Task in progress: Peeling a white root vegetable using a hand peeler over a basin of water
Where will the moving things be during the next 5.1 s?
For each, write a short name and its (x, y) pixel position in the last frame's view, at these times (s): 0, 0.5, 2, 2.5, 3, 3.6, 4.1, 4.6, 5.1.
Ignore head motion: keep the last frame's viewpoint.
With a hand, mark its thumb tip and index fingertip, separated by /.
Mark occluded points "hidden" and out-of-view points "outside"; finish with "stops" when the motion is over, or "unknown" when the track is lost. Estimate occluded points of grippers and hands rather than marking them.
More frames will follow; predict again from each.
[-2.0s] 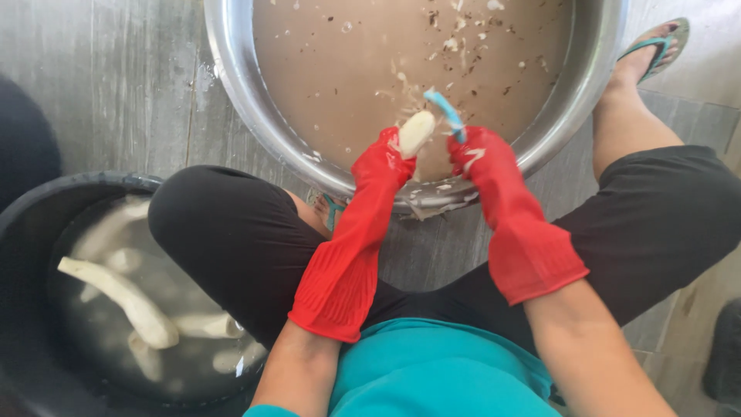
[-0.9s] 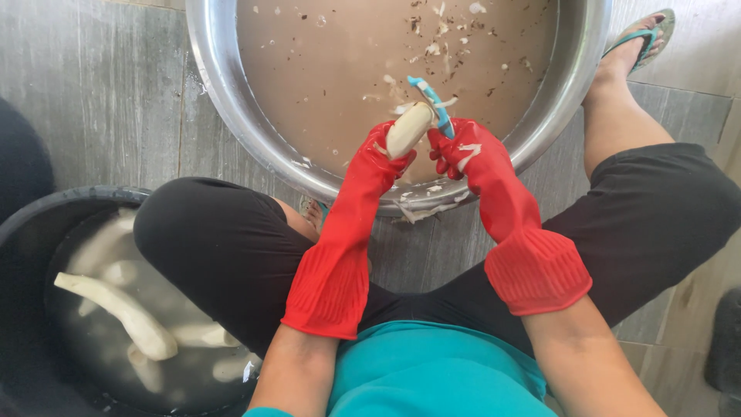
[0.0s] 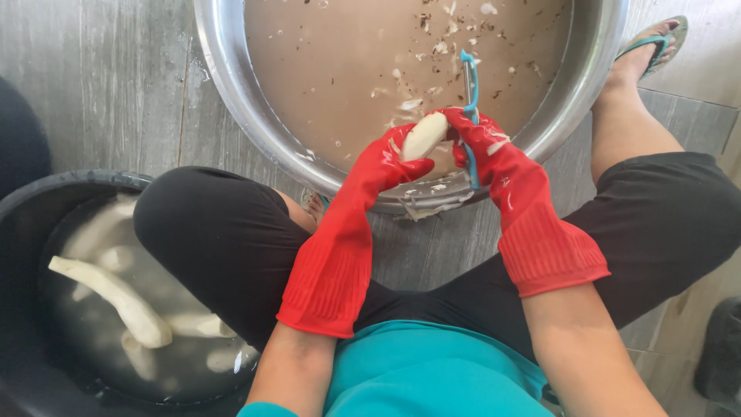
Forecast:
short white root vegetable: (424, 137) (419, 135) (410, 134) (425, 148) (419, 143) (413, 148) (421, 149) (419, 137) (423, 148)
blue hand peeler: (472, 112) (450, 115) (406, 143) (463, 112) (446, 122) (423, 138) (447, 124) (413, 147) (460, 117)
left hand: (435, 168)/(417, 130) (405, 163)/(398, 147) (411, 169)/(394, 162) (422, 179)/(419, 143) (412, 176)/(407, 188) (410, 184)/(409, 191) (400, 185)/(399, 186) (382, 194)/(378, 199) (410, 186)/(403, 161)
right hand: (452, 110)/(443, 122) (440, 135)/(443, 153) (418, 181)/(419, 178) (435, 106)/(422, 108) (449, 151)/(449, 162) (434, 168)/(440, 176) (443, 148)/(450, 163) (432, 173)/(440, 176) (453, 140)/(452, 155)

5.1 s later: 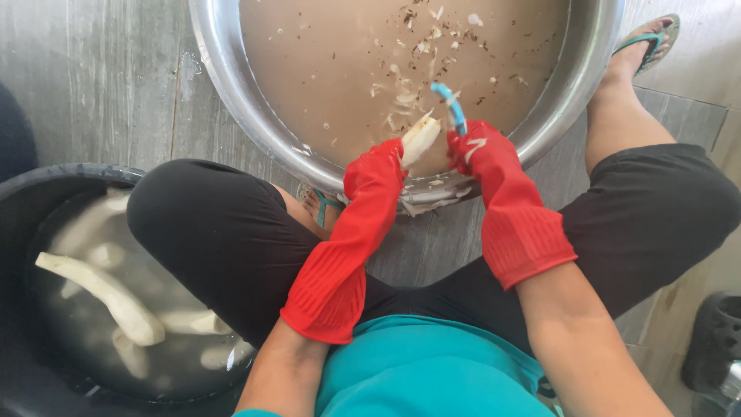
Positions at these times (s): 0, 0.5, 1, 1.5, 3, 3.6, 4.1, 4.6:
short white root vegetable: (418, 141) (416, 135) (411, 139) (412, 141) (416, 140) (420, 145) (431, 143) (413, 123)
blue hand peeler: (455, 110) (462, 110) (439, 121) (446, 118) (441, 120) (454, 117) (473, 110) (450, 107)
left hand: (405, 179)/(398, 154) (421, 171)/(417, 160) (413, 169)/(406, 170) (413, 172)/(405, 172) (425, 170)/(417, 166) (412, 144)/(421, 178) (438, 172)/(430, 156) (423, 153)/(412, 141)
right hand: (448, 134)/(447, 149) (435, 104)/(427, 102) (440, 151)/(443, 167) (446, 142)/(453, 155) (441, 150)/(444, 160) (450, 149)/(449, 163) (459, 135)/(459, 148) (440, 141)/(443, 144)

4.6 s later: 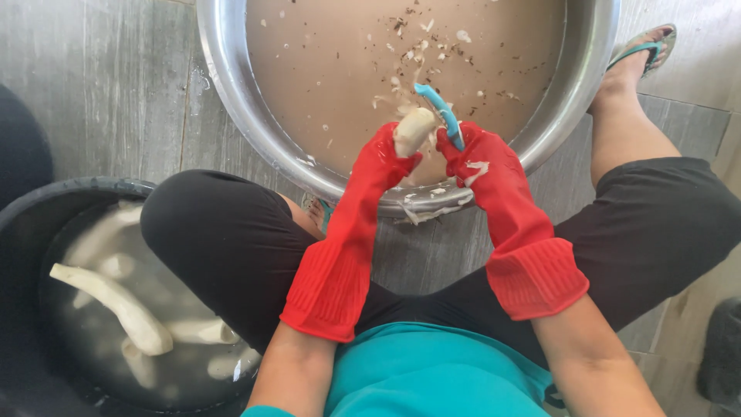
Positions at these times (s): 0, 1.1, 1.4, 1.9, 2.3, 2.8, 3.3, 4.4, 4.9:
short white root vegetable: (412, 132) (419, 137) (424, 143) (414, 141) (411, 138) (403, 148) (402, 142) (403, 131) (409, 136)
blue hand peeler: (447, 116) (455, 116) (449, 128) (409, 151) (447, 108) (394, 161) (397, 159) (401, 149) (406, 146)
left hand: (422, 161)/(412, 149) (417, 162)/(409, 140) (409, 171)/(402, 152) (398, 166)/(390, 150) (410, 170)/(404, 156) (414, 163)/(408, 152) (404, 174)/(401, 172) (398, 168)/(394, 154) (382, 146)/(384, 150)
right hand: (438, 149)/(441, 151) (450, 147)/(454, 163) (450, 155)/(452, 172) (418, 169)/(424, 177) (429, 129)/(429, 128) (411, 188)/(422, 190) (415, 184)/(423, 192) (424, 178)/(425, 180) (423, 160)/(418, 172)

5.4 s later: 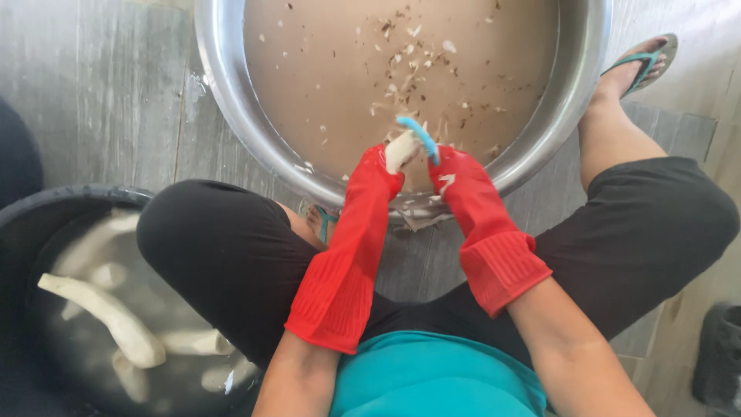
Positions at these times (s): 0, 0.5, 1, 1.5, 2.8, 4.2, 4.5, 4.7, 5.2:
short white root vegetable: (401, 149) (408, 144) (385, 135) (392, 136) (414, 135) (413, 142) (410, 143) (419, 138) (412, 134)
blue hand peeler: (425, 139) (419, 137) (441, 111) (463, 113) (452, 114) (432, 134) (435, 127) (454, 117) (407, 142)
left hand: (400, 177)/(396, 160) (402, 174)/(390, 141) (380, 153)/(365, 139) (397, 143)/(378, 131) (415, 147)/(407, 118) (403, 166)/(391, 147) (402, 161)/(393, 150) (408, 155)/(407, 148) (401, 158)/(395, 149)
right hand: (428, 187)/(434, 172) (437, 156)/(432, 173) (431, 134)/(439, 142) (436, 117)/(436, 103) (442, 143)/(444, 160) (439, 145)/(443, 158) (439, 146)/(436, 162) (441, 146)/(446, 164) (421, 156)/(421, 178)

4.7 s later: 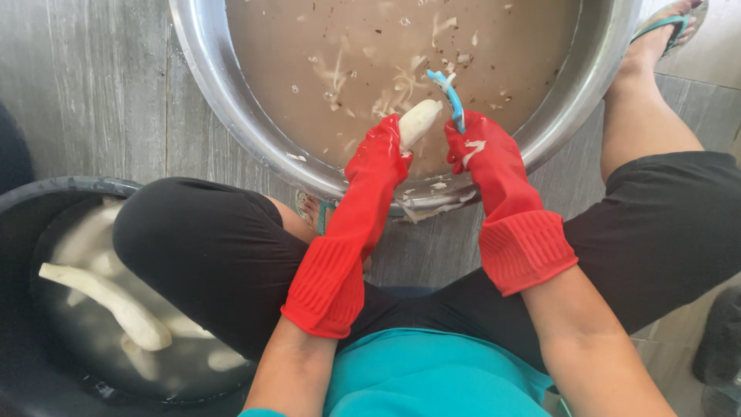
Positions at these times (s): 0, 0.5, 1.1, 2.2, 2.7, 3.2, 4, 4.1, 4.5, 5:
short white root vegetable: (416, 124) (409, 118) (369, 134) (379, 127) (426, 111) (405, 110) (412, 126) (409, 123) (412, 130) (409, 138)
blue hand peeler: (454, 102) (402, 131) (436, 106) (461, 114) (490, 51) (451, 80) (439, 96) (427, 113) (442, 100) (439, 102)
left hand: (404, 143)/(403, 135) (397, 144)/(391, 134) (374, 121)/(352, 118) (371, 111)/(379, 120) (444, 123)/(446, 123) (419, 141)/(413, 132) (440, 123)/(432, 114) (433, 125)/(425, 117) (435, 136)/(426, 128) (433, 114)/(428, 108)
right hand: (440, 133)/(445, 153) (417, 146)/(418, 170) (437, 117)/(448, 107) (439, 118)/(452, 116) (461, 79)/(448, 64) (437, 105)/(444, 111) (439, 124)/(448, 125) (441, 135)/(448, 135) (448, 137)/(454, 132) (452, 135)/(449, 136)

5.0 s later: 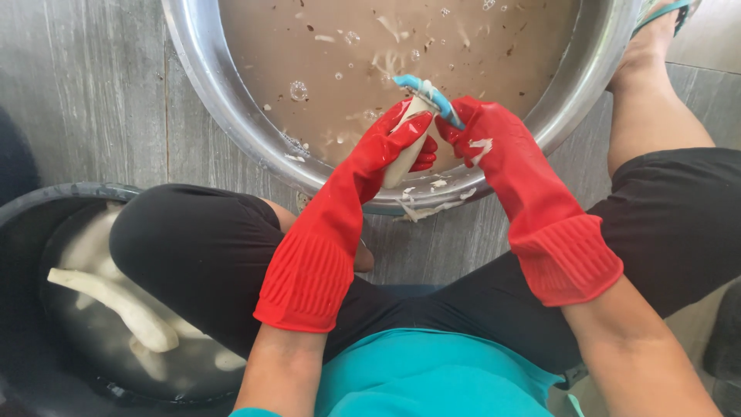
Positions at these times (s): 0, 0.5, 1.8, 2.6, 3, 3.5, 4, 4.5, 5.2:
short white root vegetable: (408, 139) (409, 135) (405, 129) (379, 105) (381, 109) (398, 117) (399, 100) (397, 102) (407, 117)
blue hand peeler: (438, 101) (461, 81) (442, 89) (402, 135) (431, 108) (447, 98) (422, 134) (427, 109) (458, 85)
left hand: (431, 115)/(427, 108) (425, 119)/(423, 111) (399, 93)/(416, 101) (352, 84)/(386, 90) (364, 83)/(379, 95) (383, 93)/(404, 94) (406, 92)/(440, 84) (384, 86)/(428, 96) (390, 93)/(416, 98)
right hand: (451, 134)/(448, 135) (463, 133)/(462, 130) (444, 134)/(444, 134) (410, 153)/(433, 161) (442, 161)/(428, 146) (455, 144)/(441, 141) (436, 150)/(437, 154) (438, 157)/(442, 152) (452, 108)/(462, 112)

